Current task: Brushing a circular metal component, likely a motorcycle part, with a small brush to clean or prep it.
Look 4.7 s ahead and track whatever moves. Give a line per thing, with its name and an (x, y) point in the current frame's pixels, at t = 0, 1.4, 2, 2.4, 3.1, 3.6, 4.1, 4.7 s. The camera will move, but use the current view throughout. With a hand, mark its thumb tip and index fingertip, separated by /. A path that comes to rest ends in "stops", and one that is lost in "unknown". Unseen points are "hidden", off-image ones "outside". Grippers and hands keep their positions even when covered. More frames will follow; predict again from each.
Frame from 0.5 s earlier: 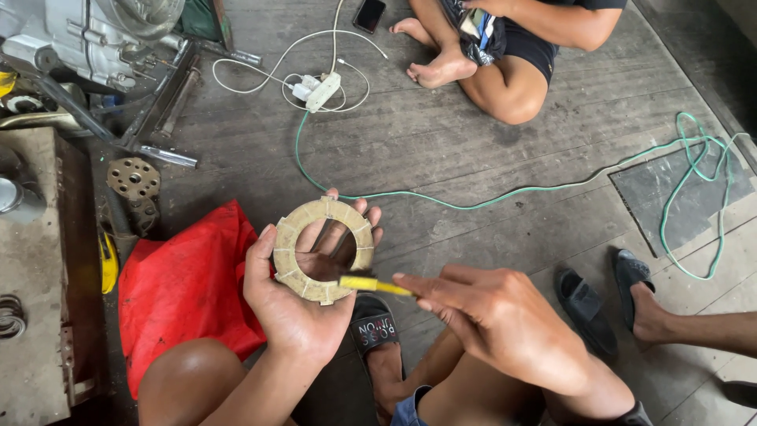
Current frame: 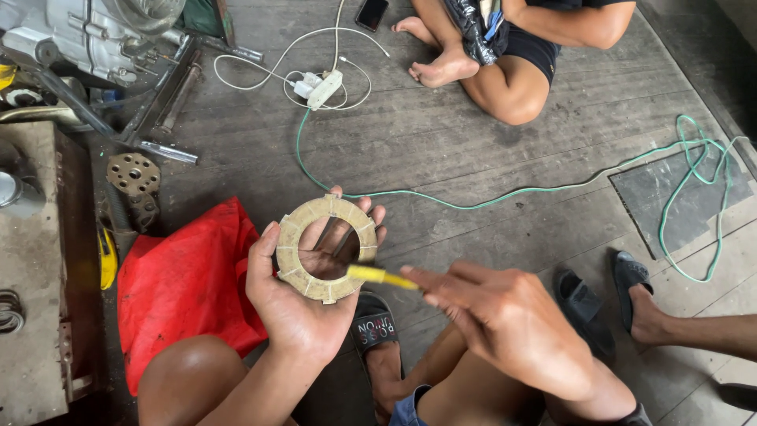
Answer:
tan clutch friction plate ring: (326, 248) (339, 248) (366, 277) (354, 303) (376, 279) (387, 265) (388, 275) (388, 279)
small yellow-handled brush: (383, 277) (384, 280) (399, 312) (404, 315) (442, 281) (457, 299) (447, 290) (449, 303)
left hand: (275, 227)/(338, 197) (290, 225)/(352, 198) (318, 245)/(385, 229) (299, 273)/(376, 243) (317, 256)/(384, 216) (335, 253)/(387, 205) (334, 263)/(390, 218) (339, 261)/(395, 227)
right hand: (436, 303)/(402, 276) (438, 313)/(405, 279) (460, 349)/(428, 312) (477, 365)/(434, 318) (498, 320)/(471, 279) (510, 330)/(476, 294) (503, 325)/(471, 288) (497, 332)/(461, 305)

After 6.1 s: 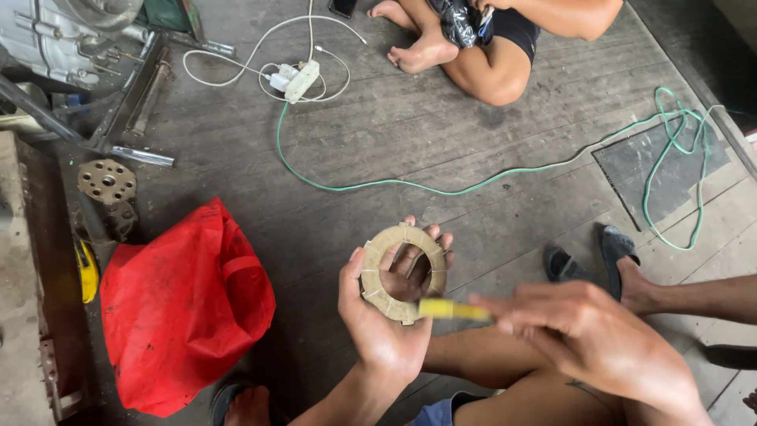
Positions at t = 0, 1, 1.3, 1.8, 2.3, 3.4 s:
small yellow-handled brush: (455, 310) (457, 278) (452, 294) (462, 269) (469, 265) (451, 299)
right hand: (509, 325)/(471, 298) (502, 310)/(472, 281) (505, 314)/(468, 281) (505, 304)/(485, 290) (511, 302)/(481, 274) (507, 320)/(470, 286)

